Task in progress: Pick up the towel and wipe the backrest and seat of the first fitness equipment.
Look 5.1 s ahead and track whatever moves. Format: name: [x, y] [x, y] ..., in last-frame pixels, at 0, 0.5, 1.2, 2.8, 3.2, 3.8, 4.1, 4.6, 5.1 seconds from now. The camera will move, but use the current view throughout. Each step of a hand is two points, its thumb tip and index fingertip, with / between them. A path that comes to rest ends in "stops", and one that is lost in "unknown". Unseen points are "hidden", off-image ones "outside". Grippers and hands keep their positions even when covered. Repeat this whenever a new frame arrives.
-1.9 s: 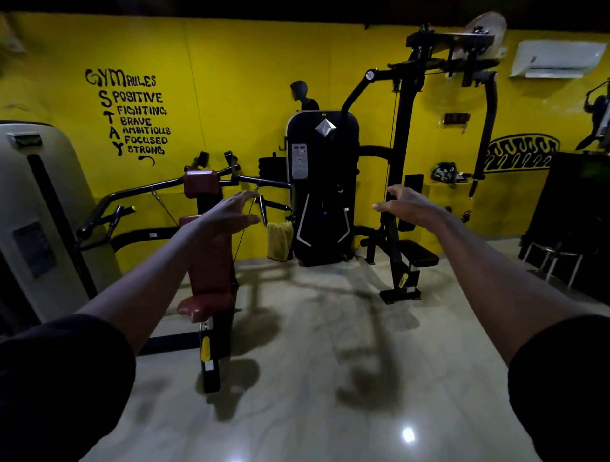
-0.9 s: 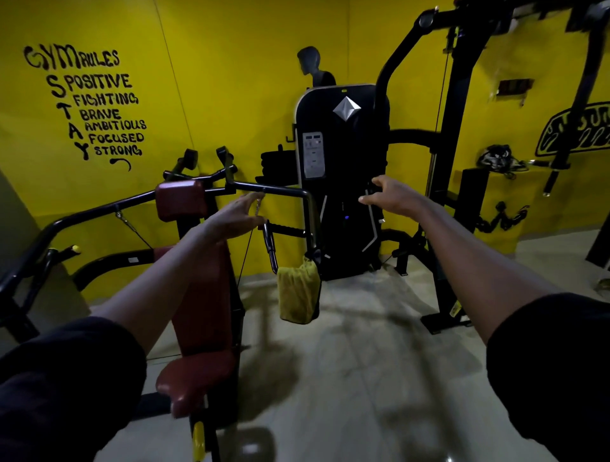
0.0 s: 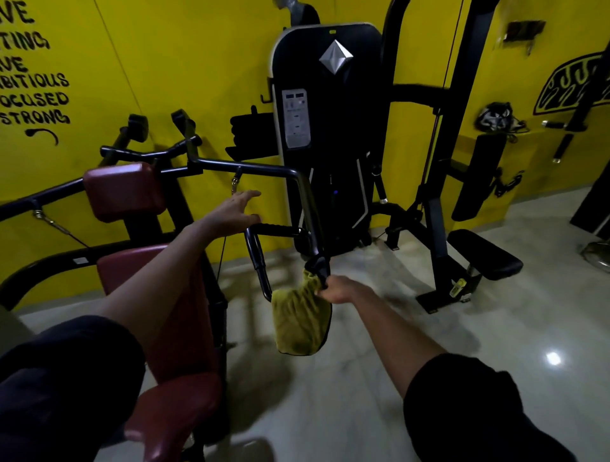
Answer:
yellow-green towel: [301, 319] [330, 306] [502, 219] [573, 135] [570, 132] [552, 149] [545, 145] [557, 142] [561, 138]
left hand: [259, 219]/[257, 193] [283, 202]/[281, 178] [403, 164]/[400, 149] unknown
right hand: [314, 292]/[326, 288] [341, 255]/[342, 258] [498, 139]/[502, 150] [609, 67]/[605, 76] outside outside outside outside outside

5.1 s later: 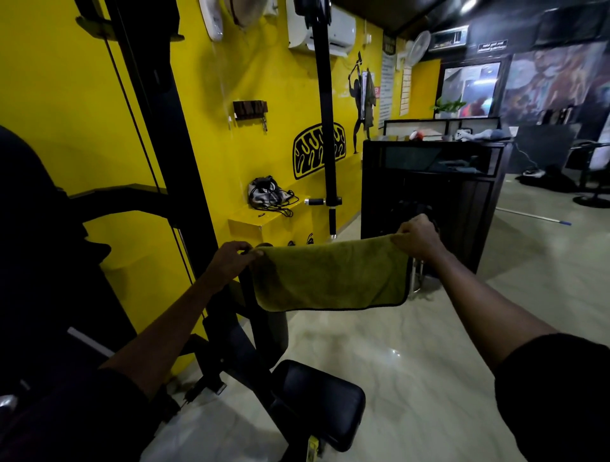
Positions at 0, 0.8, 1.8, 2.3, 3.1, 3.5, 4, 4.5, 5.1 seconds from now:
yellow-green towel: [332, 276] [310, 266] [303, 272] [286, 286] [285, 257] [271, 257] [260, 265] [253, 276] [253, 292]
left hand: [264, 251]/[256, 258] [309, 242]/[300, 232] [272, 235]/[293, 251] [271, 275]/[274, 261] [247, 263]/[245, 257] [237, 264]/[238, 259] [222, 254]/[238, 264] [216, 243]/[241, 262] [226, 244]/[245, 258]
right hand: [392, 236]/[397, 241] [317, 239]/[310, 229] [308, 269]/[304, 245] [289, 289]/[299, 262] [279, 252]/[285, 231] [264, 255]/[266, 244] [252, 257]/[257, 246] [247, 281]/[249, 262] [252, 297]/[255, 278]

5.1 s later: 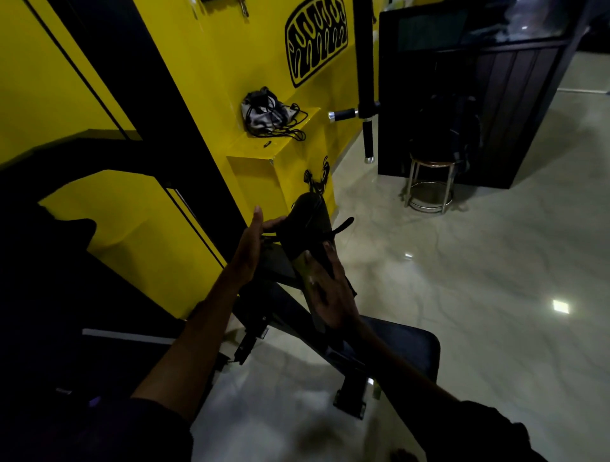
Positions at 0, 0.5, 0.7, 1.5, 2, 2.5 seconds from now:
yellow-green towel: [313, 269] [332, 257] [338, 255] [340, 265] [339, 273] [341, 285]
left hand: [259, 208]/[288, 221] [302, 225]/[289, 215] [311, 226]/[287, 216] [309, 230]/[285, 216] [328, 253]/[281, 253] [326, 275]/[285, 281]
right hand: [311, 276]/[311, 249] [334, 232]/[336, 215] [335, 222]/[331, 203] [340, 243]/[343, 238] [341, 250]/[339, 249] [344, 269]/[341, 265]

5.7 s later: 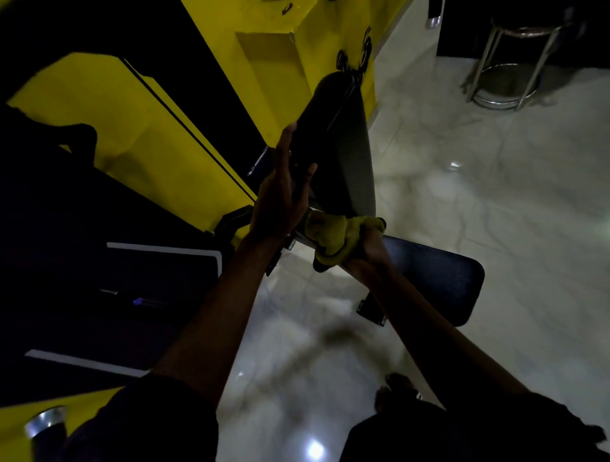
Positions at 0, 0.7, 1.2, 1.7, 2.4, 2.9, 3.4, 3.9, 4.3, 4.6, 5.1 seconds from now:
yellow-green towel: hidden hidden [313, 168] [345, 144] [364, 175] [370, 196] [366, 232] [365, 255] [426, 259] [429, 274] [427, 278]

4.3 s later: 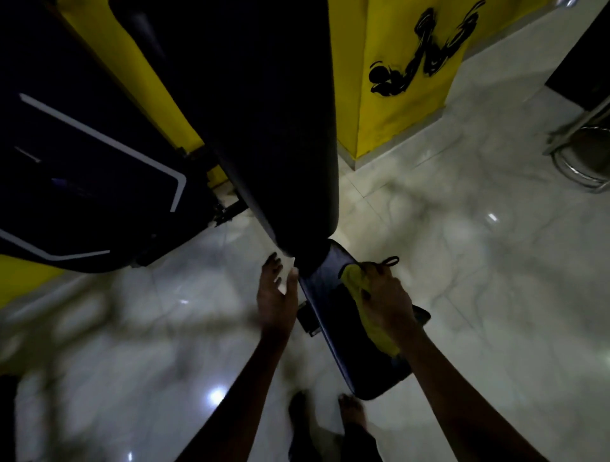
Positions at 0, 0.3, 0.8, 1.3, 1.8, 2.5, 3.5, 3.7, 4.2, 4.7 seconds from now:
yellow-green towel: [368, 307] [364, 323] [359, 327] [355, 311] [336, 325] [320, 305] [335, 291] [353, 296] [361, 291] [361, 284]
left hand: [296, 271]/[278, 259] [328, 329]/[313, 306] [349, 353]/[316, 312] [349, 364]/[326, 338] [350, 367]/[326, 348] [349, 365]/[324, 343] [336, 337]/[315, 318] [336, 332]/[312, 316] [334, 319]/[311, 301] [334, 310]/[309, 295]
right hand: [360, 284]/[362, 268] [358, 325]/[363, 291] [355, 322]/[354, 290] [352, 311]/[338, 284] [334, 333]/[310, 307] [316, 309]/[296, 291] [328, 289]/[317, 265] [347, 295]/[339, 267] [354, 287]/[349, 259] [360, 275]/[356, 254]

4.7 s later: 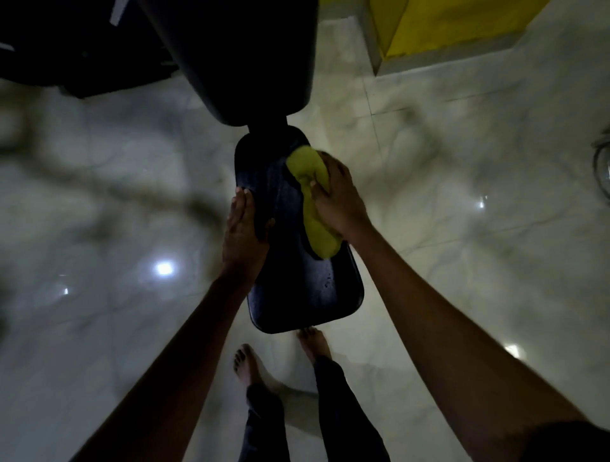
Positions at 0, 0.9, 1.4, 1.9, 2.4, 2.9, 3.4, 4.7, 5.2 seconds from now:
yellow-green towel: [315, 201] [327, 227] [318, 229] [273, 227] [270, 269] [275, 317] [318, 308] [316, 328] [270, 348]
left hand: [270, 220]/[245, 192] [270, 218]/[244, 189] [265, 271]/[243, 244] [261, 305]/[240, 281] [244, 313]/[249, 294] [192, 294]/[242, 285] [256, 313]/[249, 289] [261, 304]/[279, 273] [256, 300]/[275, 272]
right hand: [318, 189]/[325, 160] [326, 209]/[340, 181] [304, 233]/[310, 192] [256, 231]/[250, 192] [267, 280]/[259, 241] [276, 323]/[270, 283] [310, 310]/[317, 271] [339, 329]/[359, 320] [295, 345]/[315, 331]

